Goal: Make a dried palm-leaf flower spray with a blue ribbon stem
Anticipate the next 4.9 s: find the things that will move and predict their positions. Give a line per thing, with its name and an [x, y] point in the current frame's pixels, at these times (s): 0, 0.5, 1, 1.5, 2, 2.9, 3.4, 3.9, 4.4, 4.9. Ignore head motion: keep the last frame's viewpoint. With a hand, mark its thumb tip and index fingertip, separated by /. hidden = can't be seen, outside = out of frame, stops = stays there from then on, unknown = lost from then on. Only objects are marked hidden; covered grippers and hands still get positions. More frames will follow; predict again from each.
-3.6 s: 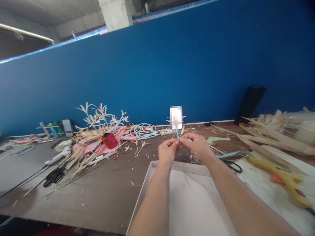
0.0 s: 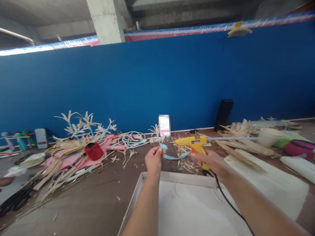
yellow hot glue gun: [195, 144] [186, 148] [185, 149] stops
right hand: [191, 151]/[193, 158] [181, 155]/[182, 159] [181, 155]/[183, 161] [180, 156]/[182, 160] [181, 155]/[182, 161] [180, 156]/[183, 162] [180, 158]/[182, 161] [180, 157]/[181, 160] stops

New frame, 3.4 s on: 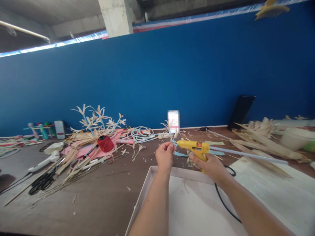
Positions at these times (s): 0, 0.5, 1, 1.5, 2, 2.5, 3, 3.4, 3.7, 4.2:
right hand: [192, 155]/[193, 159] [192, 154]/[192, 157] [191, 154]/[192, 157] [191, 155]/[191, 155] [190, 156]/[190, 154] [189, 156]/[188, 152] [190, 156]/[191, 156] [190, 155]/[190, 153] [190, 156]/[189, 153] [189, 159]/[189, 157]

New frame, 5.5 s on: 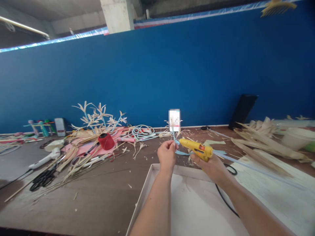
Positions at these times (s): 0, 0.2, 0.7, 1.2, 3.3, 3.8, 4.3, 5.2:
light blue ribbon strip: [182, 153] [182, 153] [182, 153] [183, 153] [196, 151] [196, 151] [196, 152] [186, 151]
yellow hot glue gun: [199, 148] [198, 148] [198, 149] [200, 149] hidden hidden [267, 175] [267, 175]

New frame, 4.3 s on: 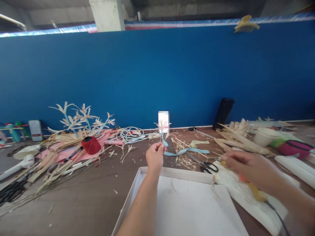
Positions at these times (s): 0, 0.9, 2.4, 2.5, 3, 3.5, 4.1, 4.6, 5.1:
dried palm-leaf flower spray: [162, 134] [164, 134] [163, 135] [163, 135] [165, 134] [166, 133] [167, 133] [170, 132] [171, 132]
light blue ribbon strip: [182, 152] [173, 152] [177, 158] [177, 158] [176, 159] [177, 160] stops

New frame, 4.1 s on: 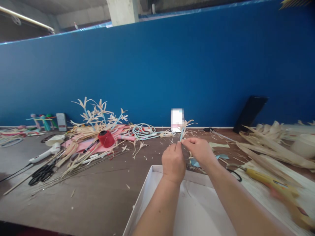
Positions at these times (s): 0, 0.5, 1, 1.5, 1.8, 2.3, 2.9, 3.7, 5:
dried palm-leaf flower spray: [183, 133] [185, 132] [187, 132] [188, 130] [186, 130] [185, 131] [189, 129] [185, 131] [185, 130]
left hand: [179, 149]/[180, 142] [181, 150]/[182, 144] [180, 146]/[181, 143] [183, 144]/[182, 141] [182, 143]/[181, 144] [180, 143]/[180, 144] [169, 138]/[169, 139] [184, 144]/[184, 146] [180, 146]/[181, 148]

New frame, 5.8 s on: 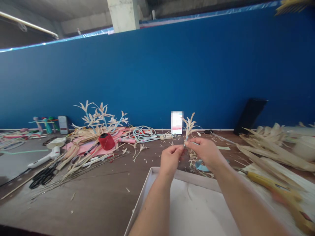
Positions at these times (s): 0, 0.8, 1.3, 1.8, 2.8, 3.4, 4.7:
dried palm-leaf flower spray: [188, 133] [184, 134] [181, 135] [182, 133] [182, 133] [189, 132] [184, 135]
light blue ribbon strip: [201, 166] [199, 167] [188, 146] [189, 146] [189, 147] [203, 167] [197, 166]
left hand: [182, 146]/[185, 146] [181, 146]/[181, 148] [177, 147]/[179, 148] [178, 149]/[180, 149] [179, 149]/[180, 150] [175, 142]/[176, 142] [183, 142]/[185, 144]
right hand: [187, 141]/[186, 144] [185, 144]/[183, 145] [183, 146]/[181, 146] [182, 144]/[181, 146] [180, 142]/[179, 145] [189, 141]/[189, 145] [183, 145]/[182, 148]

